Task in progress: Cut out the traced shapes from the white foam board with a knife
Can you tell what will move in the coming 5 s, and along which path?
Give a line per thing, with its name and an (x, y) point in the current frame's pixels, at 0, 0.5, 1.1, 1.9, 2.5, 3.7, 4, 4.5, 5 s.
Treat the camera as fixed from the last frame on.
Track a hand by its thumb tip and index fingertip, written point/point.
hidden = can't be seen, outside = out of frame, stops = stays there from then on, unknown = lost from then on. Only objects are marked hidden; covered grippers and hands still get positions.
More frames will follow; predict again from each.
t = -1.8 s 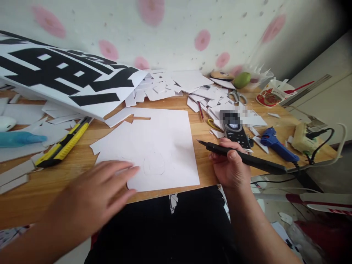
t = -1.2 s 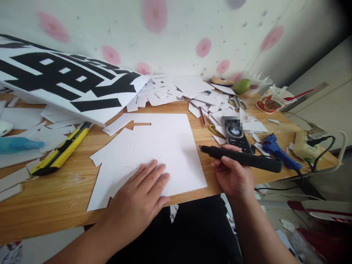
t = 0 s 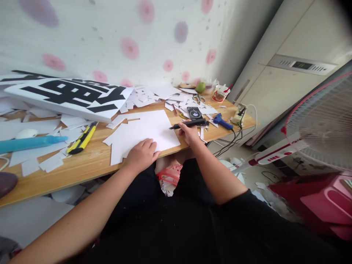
black utility knife: (189, 124) (188, 124) (188, 127) (170, 119) stops
left hand: (158, 150)/(156, 144) (157, 151)/(156, 144) (158, 159)/(160, 149) (158, 155)/(163, 149) stops
right hand: (178, 122)/(182, 123) (176, 124)/(180, 123) (177, 126)/(179, 124) (156, 122)/(163, 127) (155, 124)/(161, 129) (154, 126)/(160, 129) (156, 124)/(162, 128) (158, 123)/(163, 127) (155, 124)/(162, 129)

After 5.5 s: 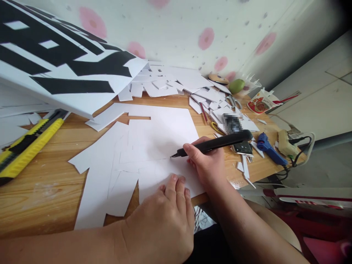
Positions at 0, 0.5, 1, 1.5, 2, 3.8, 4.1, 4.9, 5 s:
black utility knife: (213, 144) (213, 144) (217, 142) (220, 142) (223, 141) (221, 169) (227, 175) (224, 185) (225, 186)
left hand: (183, 212)/(190, 193) (186, 212)/(190, 193) (183, 211)/(189, 192) (185, 211)/(188, 192) (183, 211)/(189, 191) (178, 202)/(185, 192) (177, 210)/(188, 194) stops
right hand: (182, 144)/(190, 151) (180, 145)/(189, 153) (186, 143)/(194, 152) (191, 142)/(198, 149) (194, 141)/(201, 149) (193, 158)/(198, 153) (195, 158)/(201, 158) (192, 164)/(195, 162) (191, 164)/(193, 163)

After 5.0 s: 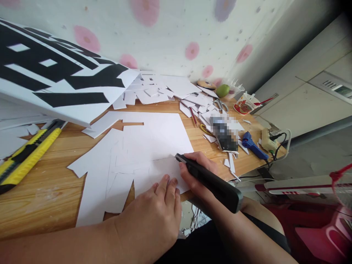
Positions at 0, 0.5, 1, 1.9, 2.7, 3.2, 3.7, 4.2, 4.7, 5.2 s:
black utility knife: (210, 179) (210, 182) (214, 176) (208, 174) (208, 163) (204, 167) (204, 167) (204, 173) (205, 175) (209, 179)
left hand: (170, 207)/(178, 192) (171, 205)/(177, 192) (170, 207)/(179, 193) (172, 206)/(178, 193) (174, 211)/(180, 194) (171, 215)/(180, 196) stops
right hand: (181, 163)/(183, 162) (184, 166)/(184, 166) (185, 162)/(187, 158) (183, 162)/(184, 160) (177, 162)/(178, 154) (174, 164)/(173, 157) (173, 164)/(173, 157) (174, 166)/(172, 161) (174, 168)/(174, 164) (178, 171)/(178, 168)

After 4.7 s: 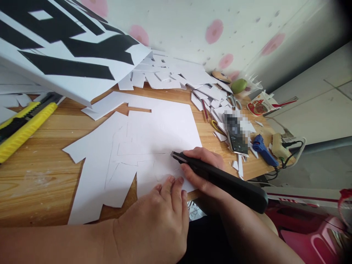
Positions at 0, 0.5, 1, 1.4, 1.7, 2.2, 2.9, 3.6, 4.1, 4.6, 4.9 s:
black utility knife: (219, 178) (223, 183) (232, 193) (240, 192) (256, 189) (234, 173) (233, 176) (237, 180) (252, 175) (233, 170) (231, 168)
left hand: (179, 212)/(186, 194) (176, 213)/(186, 194) (176, 209)/(186, 191) (175, 208)/(186, 192) (177, 208)/(186, 193) (183, 205)/(186, 189) (183, 204)/(187, 187) (178, 200)/(185, 188) (180, 205)/(186, 188) (181, 212)/(186, 194) (182, 211)/(186, 195)
right hand: (183, 165)/(183, 160) (187, 169)/(187, 165) (191, 177)/(191, 171) (198, 171)/(200, 165) (213, 165)/(217, 156) (195, 168)/(196, 159) (194, 170)/(194, 161) (198, 172)/(197, 168) (214, 169)/(216, 160) (196, 175)/(196, 165) (195, 174)/(194, 164)

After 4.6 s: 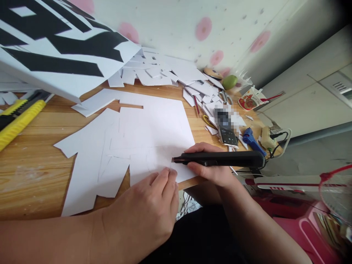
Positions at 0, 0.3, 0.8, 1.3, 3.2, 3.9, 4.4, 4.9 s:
black utility knife: (219, 158) (216, 156) (217, 155) (217, 153) (225, 153) (235, 166) (261, 174) (263, 183)
right hand: (186, 165)/(185, 156) (185, 165)/(183, 156) (185, 165)/(182, 156) (185, 164)/(182, 155) (198, 161)/(194, 159) (203, 156)/(205, 146) (216, 148)/(215, 142) (213, 149)/(209, 142)

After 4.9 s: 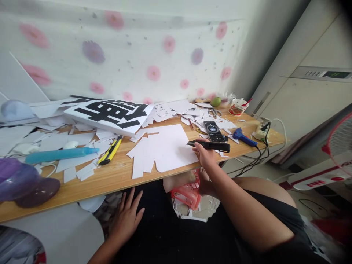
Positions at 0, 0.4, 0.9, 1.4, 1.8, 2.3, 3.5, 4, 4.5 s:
black utility knife: (209, 145) (203, 144) (199, 126) (199, 141) stops
white foam board with traced shapes: (162, 148) (162, 148) (162, 148) (163, 152) (160, 149) (160, 149) (170, 145) (175, 112) (151, 126)
left hand: (140, 207)/(141, 194) (136, 210)/(139, 196) (143, 169)/(149, 163) (163, 164)/(168, 149) (166, 164)/(172, 145) (165, 160)/(171, 146) (163, 149)/(165, 138) (183, 164)/(187, 162) (155, 123)/(168, 124)
right hand: (195, 142)/(196, 140) (192, 142)/(194, 142) (188, 136)/(188, 132) (192, 144)/(185, 142) (199, 138)/(192, 139) (216, 123)/(219, 119) (187, 132)/(186, 124) (212, 109)/(215, 102) (176, 130)/(182, 118)

